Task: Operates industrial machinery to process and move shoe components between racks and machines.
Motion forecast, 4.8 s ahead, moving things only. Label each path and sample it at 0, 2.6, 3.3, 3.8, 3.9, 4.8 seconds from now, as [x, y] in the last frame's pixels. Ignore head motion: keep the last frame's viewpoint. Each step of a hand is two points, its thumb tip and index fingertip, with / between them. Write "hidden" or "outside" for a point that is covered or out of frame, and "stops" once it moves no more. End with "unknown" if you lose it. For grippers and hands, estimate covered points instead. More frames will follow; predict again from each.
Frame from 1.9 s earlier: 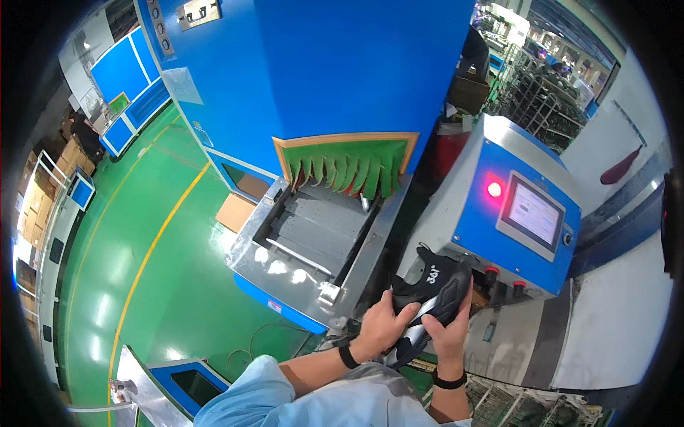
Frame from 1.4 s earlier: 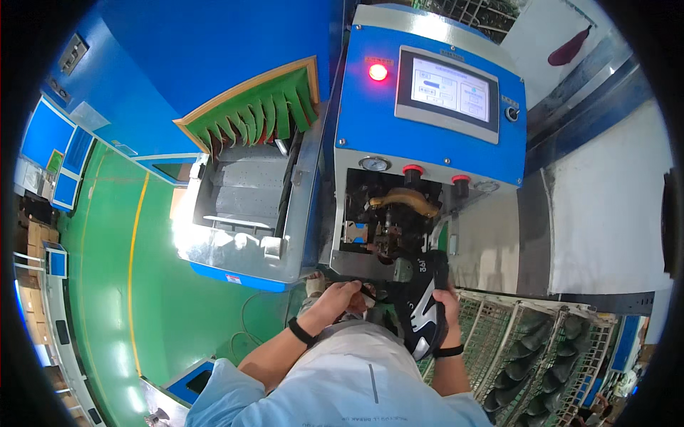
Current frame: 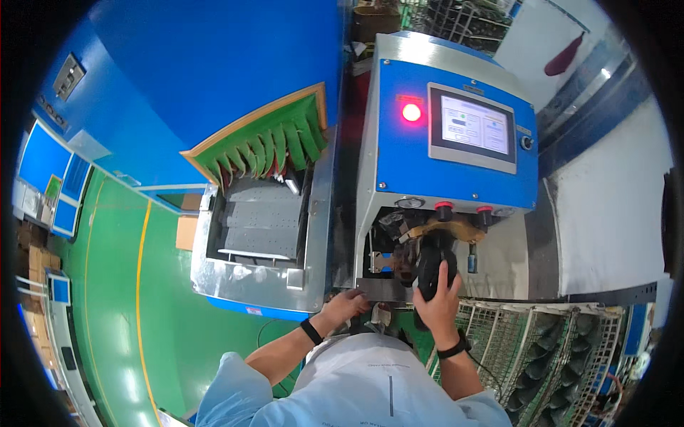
black and white sneaker: [435, 267] [391, 331] [413, 337] [289, 304] [255, 282] [211, 276]
left hand: [365, 295]/[366, 298] [399, 320]/[392, 327] [417, 331]/[408, 332] [265, 303]/[272, 296] [238, 295]/[242, 288] [264, 179]/[258, 179]
right hand: [418, 291]/[444, 263] outside outside/[501, 422] [497, 287]/[493, 284] [486, 245]/[484, 235] [394, 184]/[416, 155]

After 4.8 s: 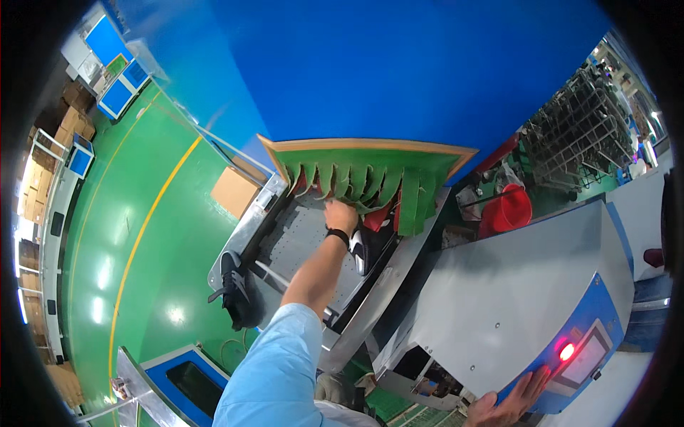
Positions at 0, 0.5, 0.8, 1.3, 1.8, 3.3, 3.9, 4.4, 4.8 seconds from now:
black and white sneaker: hidden hidden [317, 201] [305, 212] [399, 408] [456, 401] [442, 419] outside [365, 406]
green shoe last: hidden hidden hidden hidden hidden hidden hidden [444, 406] outside
left hand: [347, 206]/[340, 201] [335, 195]/[337, 189] [343, 195]/[342, 179] [310, 228]/[295, 217] [369, 421]/[379, 374] [408, 389]/[408, 391] [420, 409]/[414, 411] outside [371, 400]/[367, 398]
right hand: [499, 390]/[534, 368] [500, 407]/[539, 381] [498, 406]/[536, 383] [494, 392]/[530, 372] [403, 424]/[427, 390] [459, 390]/[493, 377] [431, 425]/[464, 424] [425, 426]/[432, 414] outside

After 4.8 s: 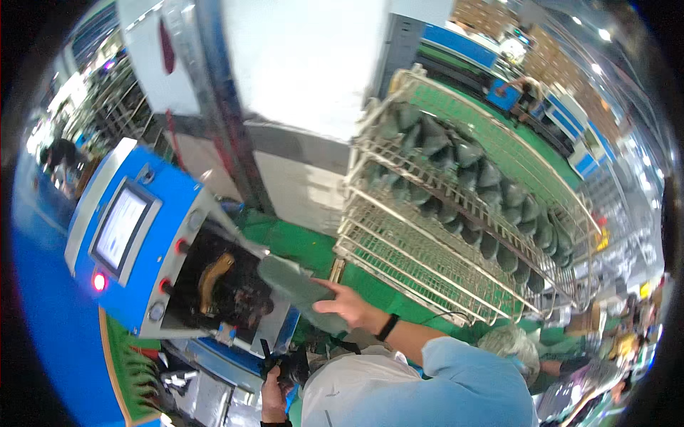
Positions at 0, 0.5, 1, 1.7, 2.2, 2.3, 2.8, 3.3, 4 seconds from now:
black and white sneaker: [290, 368] [332, 328] [287, 367] outside outside outside hidden hidden hidden
black and white sneaker: [177, 380] [177, 380] [177, 380] [177, 380] [177, 380] [177, 380] [177, 380] [172, 376] [183, 363]
green shoe last: [300, 291] [497, 275] hidden hidden hidden hidden hidden hidden hidden
left hand: [274, 368]/[283, 367] [327, 325]/[315, 330] [287, 382]/[281, 379] outside outside outside [246, 404]/[239, 409] [197, 364]/[191, 382] [252, 391]/[225, 390]
right hand: [317, 307]/[311, 280] [501, 276]/[492, 272] [460, 245]/[453, 244] [275, 314]/[277, 316] [273, 341]/[269, 338] [269, 345]/[264, 340] [136, 299]/[116, 280] [142, 316]/[129, 285] [201, 377]/[177, 328]

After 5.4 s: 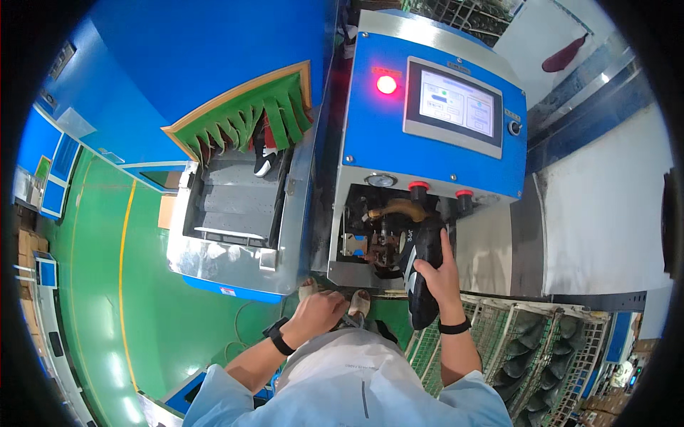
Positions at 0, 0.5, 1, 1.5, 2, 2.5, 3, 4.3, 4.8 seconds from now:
black and white sneaker: [424, 272] [402, 255] [392, 270] [360, 338] [344, 334] [404, 363] [413, 368] [201, 255] [201, 255]
green shoe last: hidden hidden [406, 228] [398, 274] [419, 321] outside hidden hidden hidden
left hand: [347, 305]/[340, 303] [348, 300]/[345, 298] [362, 289]/[361, 295] [367, 316]/[364, 333] [344, 342]/[339, 329] [401, 369]/[404, 352] [414, 373]/[416, 358] [264, 184]/[251, 182] [257, 189]/[254, 173]
right hand: [419, 262]/[442, 229] [394, 245]/[424, 210] [381, 292]/[396, 269] [404, 315]/[419, 295] [420, 347]/[429, 325] outside outside [366, 175]/[388, 147] [376, 185]/[398, 156]

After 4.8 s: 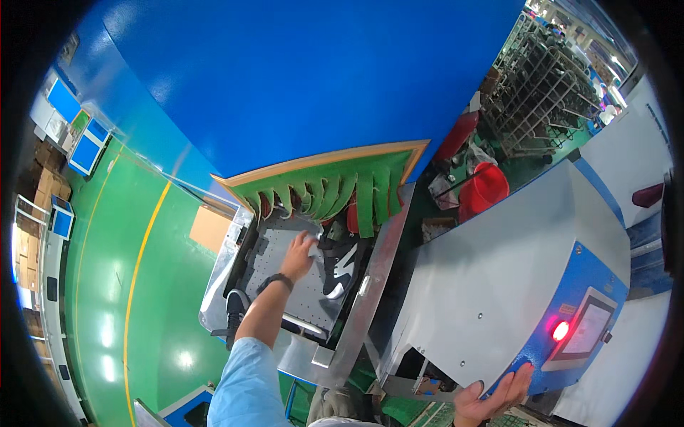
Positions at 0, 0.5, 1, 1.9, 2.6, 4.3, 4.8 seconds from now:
black and white sneaker: hidden [319, 223] [318, 337] outside [460, 387] [399, 424] outside
green shoe last: hidden hidden hidden [456, 412] hidden outside outside
left hand: [312, 258]/[312, 240] [315, 234]/[306, 228] [288, 391]/[281, 372] outside [400, 388]/[400, 391] [401, 419]/[400, 415] outside
right hand: [481, 384]/[514, 371] [486, 380]/[518, 366] [415, 418]/[454, 394] [467, 426]/[464, 413] [456, 381]/[483, 356] outside outside

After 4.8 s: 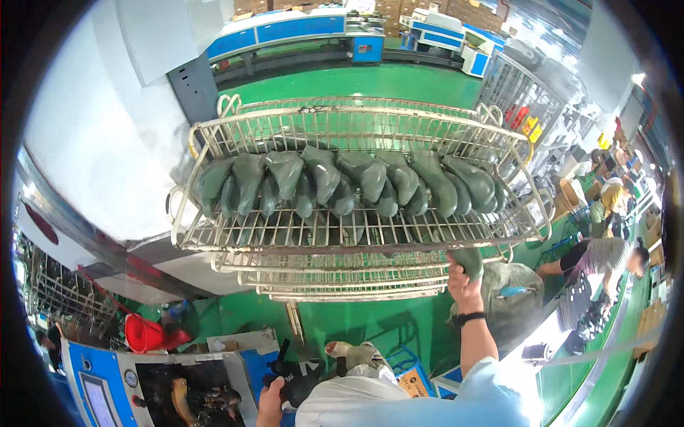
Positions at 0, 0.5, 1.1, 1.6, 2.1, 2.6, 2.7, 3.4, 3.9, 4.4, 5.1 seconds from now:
black and white sneaker: [296, 381] [276, 426] outside outside hidden hidden hidden hidden hidden hidden hidden
black and white sneaker: outside outside outside outside outside outside outside outside outside [233, 397] [208, 394]
left hand: [278, 378]/[283, 377] outside outside outside outside outside outside outside outside [262, 416]/[265, 422] outside
right hand: [469, 256]/[458, 258] [402, 242]/[400, 244] [232, 383]/[238, 382] [241, 408]/[240, 406] outside outside outside outside outside/[223, 426] [232, 379]/[226, 379] [209, 397]/[181, 382]

